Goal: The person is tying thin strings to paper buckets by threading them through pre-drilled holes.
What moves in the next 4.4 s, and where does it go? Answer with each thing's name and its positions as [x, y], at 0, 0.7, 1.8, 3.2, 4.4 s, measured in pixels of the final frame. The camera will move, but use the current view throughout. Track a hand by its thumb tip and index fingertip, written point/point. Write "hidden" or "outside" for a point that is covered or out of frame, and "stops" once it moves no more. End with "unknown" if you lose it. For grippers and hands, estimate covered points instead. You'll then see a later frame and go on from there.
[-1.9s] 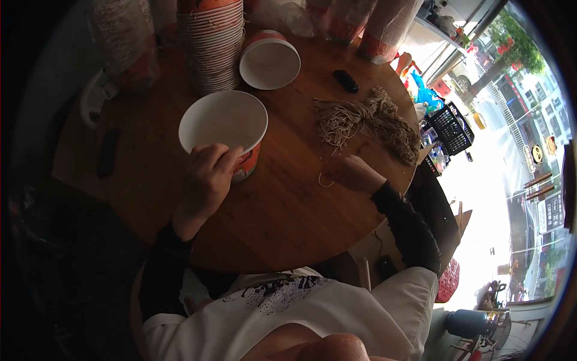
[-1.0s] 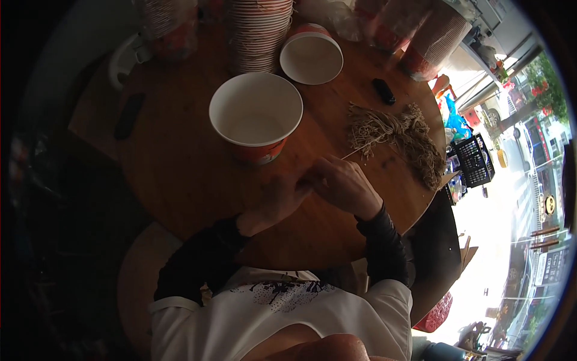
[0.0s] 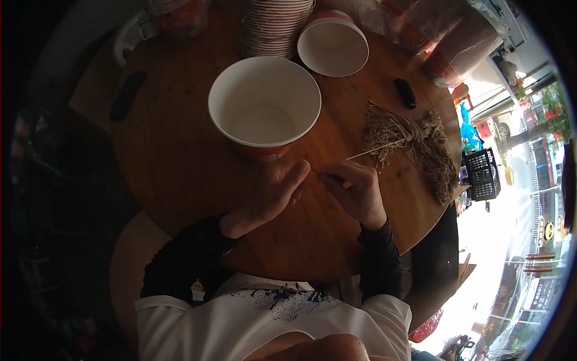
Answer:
orange paper bucket with white inside: [265, 107] [265, 107] [270, 103] hidden [277, 106]
left hand: [302, 161]/[303, 187] [311, 175]/[312, 179] [283, 145]/[287, 136] unknown
right hand: [324, 179]/[321, 170] [325, 177]/[326, 170] [315, 146]/[305, 139] [306, 146]/[301, 146] [300, 178]/[301, 168]

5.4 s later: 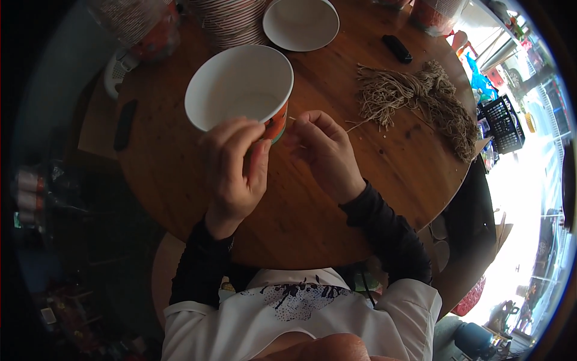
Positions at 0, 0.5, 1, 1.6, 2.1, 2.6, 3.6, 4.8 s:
orange paper bucket with white inside: [241, 93] [242, 93] [247, 92] [232, 82] [224, 98] stops
thin beige string: [351, 129] [346, 131] [344, 131] [342, 121] [361, 104] [319, 103] [282, 92] [299, 131]
left hand: [267, 138]/[263, 125] [266, 132]/[272, 114] [270, 133]/[277, 115] [261, 100]/[270, 92] [255, 95]/[254, 94] [240, 116]/[245, 107] [275, 96]/[278, 100] [283, 106]/[286, 109]
right hand: [301, 122]/[295, 124] [293, 118]/[284, 122] [291, 120]/[284, 122] [280, 106]/[276, 111] [301, 114]/[300, 108] [250, 122]/[251, 112] [322, 93]/[311, 83] [319, 92]/[321, 83]

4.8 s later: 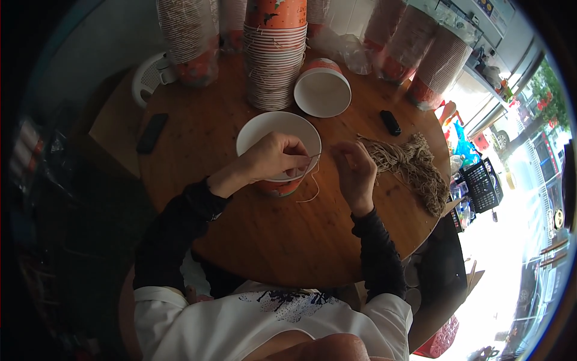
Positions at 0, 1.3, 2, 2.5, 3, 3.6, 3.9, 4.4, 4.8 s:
orange paper bucket with white inside: [279, 149] [279, 149] [279, 149] [279, 149] [275, 147] [262, 150] stops
thin beige string: [315, 179] [305, 192] [310, 196] [310, 195] [310, 192] [302, 187] stops
left hand: [308, 159]/[308, 161] [309, 154]/[311, 156] [309, 163]/[310, 164] [305, 160]/[307, 162] [301, 151]/[308, 156] [311, 154]/[314, 156] [306, 146]/[311, 152] [308, 155]/[311, 153] [308, 158]/[309, 157]
right hand: [333, 154]/[335, 149] [315, 166]/[320, 162] [316, 164]/[317, 160] [312, 165]/[313, 161] [309, 163]/[311, 160] [315, 162]/[322, 156] [317, 156]/[319, 151] [313, 161]/[312, 162] [315, 162]/[317, 158]

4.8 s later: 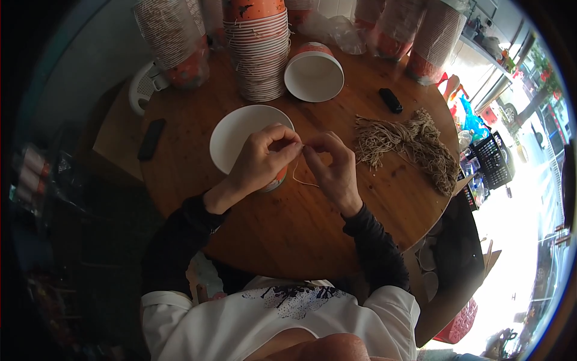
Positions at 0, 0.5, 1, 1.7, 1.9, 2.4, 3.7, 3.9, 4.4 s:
orange paper bucket with white inside: [251, 143] [261, 145] [261, 145] [261, 145] [261, 145] [261, 145] [283, 142] [275, 149] [285, 153]
thin beige string: [294, 173] [305, 176] [303, 175] [307, 174] [316, 172] [315, 182] [322, 154] [312, 153] [312, 147]
left hand: [297, 145]/[298, 144] [293, 136]/[302, 138] [306, 152]/[308, 147] [294, 152]/[296, 152] [293, 153]/[295, 154] [315, 160]/[317, 159] [263, 166]/[269, 167] [225, 139]/[235, 136] [308, 191]/[312, 162]
right hand: [306, 149]/[307, 144] [308, 147]/[312, 140] [316, 144]/[319, 142] [328, 138]/[326, 142] [330, 137]/[327, 142] [332, 139]/[330, 143] [383, 127]/[375, 118] [370, 152]/[363, 146] [336, 132]/[326, 130]

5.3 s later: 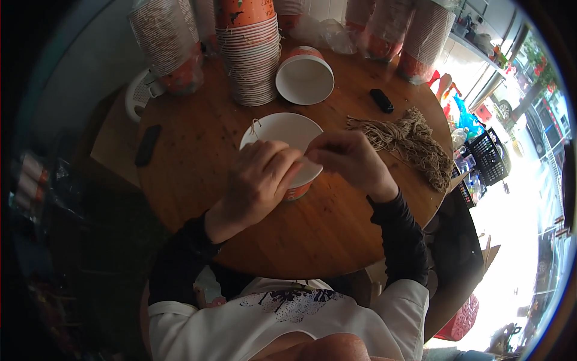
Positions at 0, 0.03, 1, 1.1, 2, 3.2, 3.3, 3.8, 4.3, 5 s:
orange paper bucket with white inside: [284, 152] [284, 152] [287, 149] [287, 149] [292, 146] [305, 134] [302, 132] [293, 131] [282, 131] [284, 129]
thin beige string: [305, 156] [308, 147] [325, 143] [315, 149] [312, 145] [321, 137] [320, 137] [321, 131] [301, 133] [297, 142]
left hand: [300, 175]/[301, 161] [303, 177]/[302, 160] [285, 170]/[287, 155] [279, 170]/[283, 154] [285, 138]/[292, 138] [294, 165]/[309, 130] [295, 170]/[311, 130] [291, 176]/[310, 141] [277, 163]/[292, 144] [275, 155]/[274, 149]
right hand: [317, 147]/[313, 147] [324, 136]/[320, 136] [327, 183]/[324, 181] [311, 198]/[309, 196] [337, 163]/[327, 162] [327, 174]/[319, 174] [326, 175]/[319, 175] [328, 167]/[319, 167] [313, 155]/[306, 161] [298, 164]/[303, 160]

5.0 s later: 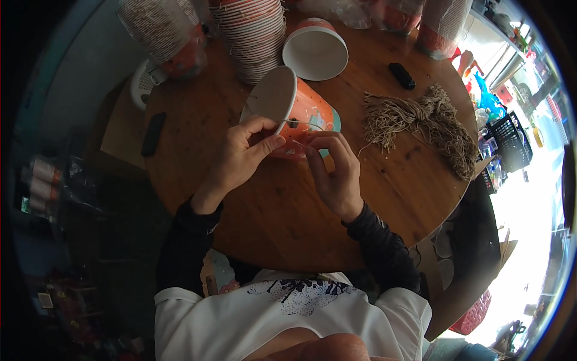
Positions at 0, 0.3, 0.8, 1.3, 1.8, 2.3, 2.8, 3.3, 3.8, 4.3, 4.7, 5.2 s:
orange paper bucket with white inside: [288, 111] [292, 112] [293, 113] [295, 116] [316, 141] [304, 156] [304, 156] [304, 156] [304, 156] [304, 156] [304, 156] [330, 168]
thin beige string: [307, 124] [310, 125] [313, 128] [331, 140] [324, 149] [320, 157] [336, 170] [337, 149] [335, 157] [335, 159] [338, 161] [345, 162]
left hand: [283, 139]/[281, 132] [290, 146]/[288, 139] [297, 151]/[294, 144] [322, 147]/[327, 142] [312, 145]/[314, 142] [315, 143]/[316, 138] [302, 137]/[307, 133] [332, 156]/[336, 158] [333, 159]/[336, 163] [330, 159]/[335, 163] [332, 162]/[335, 166] [323, 165]/[323, 171]
right hand: [309, 149]/[315, 144] [309, 150]/[315, 145] [312, 147]/[316, 143] [332, 150]/[335, 145] [358, 140]/[357, 130] [332, 150]/[327, 136] [336, 151]/[330, 152] [343, 135]/[335, 126] [356, 178]/[361, 158] [352, 178]/[355, 163] [356, 166]/[362, 160] [371, 171]/[374, 165]

